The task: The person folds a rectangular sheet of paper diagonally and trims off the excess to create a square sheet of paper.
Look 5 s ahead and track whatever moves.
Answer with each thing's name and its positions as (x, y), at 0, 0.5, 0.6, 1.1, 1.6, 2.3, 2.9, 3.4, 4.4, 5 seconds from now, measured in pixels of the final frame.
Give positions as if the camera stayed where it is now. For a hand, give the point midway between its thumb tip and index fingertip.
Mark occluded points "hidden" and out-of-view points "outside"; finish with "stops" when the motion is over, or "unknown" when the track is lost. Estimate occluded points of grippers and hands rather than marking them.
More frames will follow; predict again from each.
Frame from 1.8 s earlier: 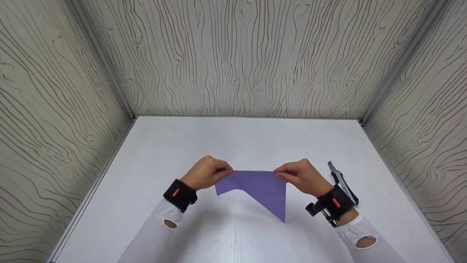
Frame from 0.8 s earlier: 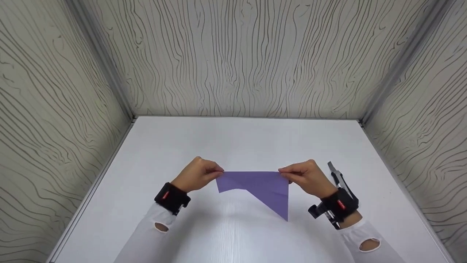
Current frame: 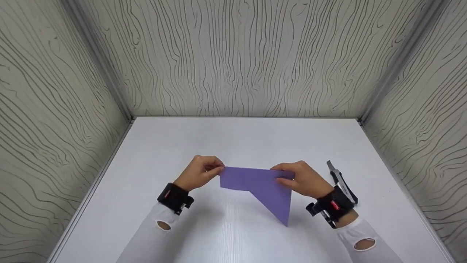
purple sheet of paper: (263, 184) (258, 178) (260, 174) (263, 179) (264, 182) (265, 183) (265, 182) (265, 183) (259, 178) (256, 175)
silver and black utility knife: (341, 183) (341, 183) (341, 183) (341, 183) (341, 183) (341, 183) (337, 176) (338, 178) (299, 181) (280, 197)
left hand: (230, 176) (231, 161) (234, 165) (260, 205) (259, 212) (259, 210) (259, 209) (259, 210) (256, 205) (255, 203)
right hand: (279, 182) (279, 179) (281, 178) (282, 189) (284, 194) (312, 172) (338, 187) (342, 193) (304, 192) (288, 208)

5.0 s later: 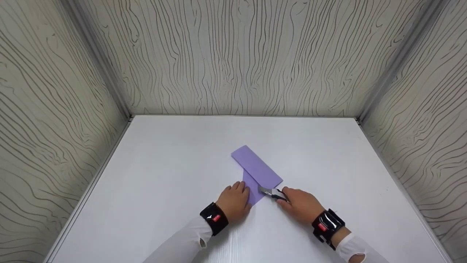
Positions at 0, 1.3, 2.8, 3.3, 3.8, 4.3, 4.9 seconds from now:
silver and black utility knife: (279, 195) (289, 192) (291, 191) (288, 191) stops
left hand: (254, 201) (251, 202) (268, 201) (264, 203) (260, 206) stops
right hand: (287, 207) (296, 204) (297, 204) (294, 202) stops

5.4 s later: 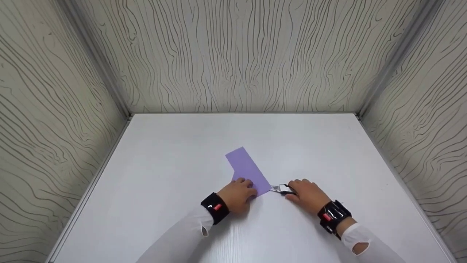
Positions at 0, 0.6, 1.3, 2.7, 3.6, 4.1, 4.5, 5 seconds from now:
silver and black utility knife: (287, 189) (281, 195) (282, 193) (280, 192) (279, 189) (278, 187) (277, 185) (276, 184)
left hand: (258, 204) (259, 196) (256, 192) stops
right hand: (293, 200) (288, 205) (290, 204) (288, 203) (287, 200) (286, 199) (285, 197) (283, 196)

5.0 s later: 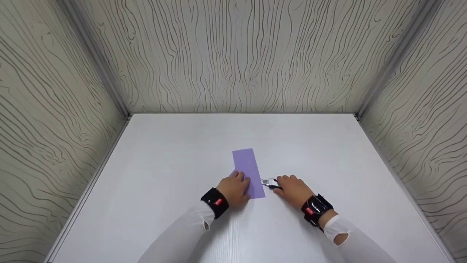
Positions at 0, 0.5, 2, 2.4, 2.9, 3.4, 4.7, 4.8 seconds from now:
purple sheet of paper: (250, 174) (250, 174) (249, 174) (250, 179) (253, 183) stops

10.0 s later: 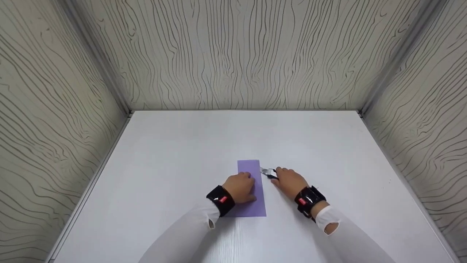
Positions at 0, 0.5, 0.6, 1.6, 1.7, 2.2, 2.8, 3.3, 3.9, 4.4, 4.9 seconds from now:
silver and black utility knife: (273, 174) (273, 173) (274, 173) (272, 170) (272, 170) (273, 169) (284, 164) (313, 160) (335, 165) stops
right hand: (281, 185) (281, 184) (281, 184) (280, 180) (280, 180) (280, 179) (291, 174) (318, 172) (341, 175) stops

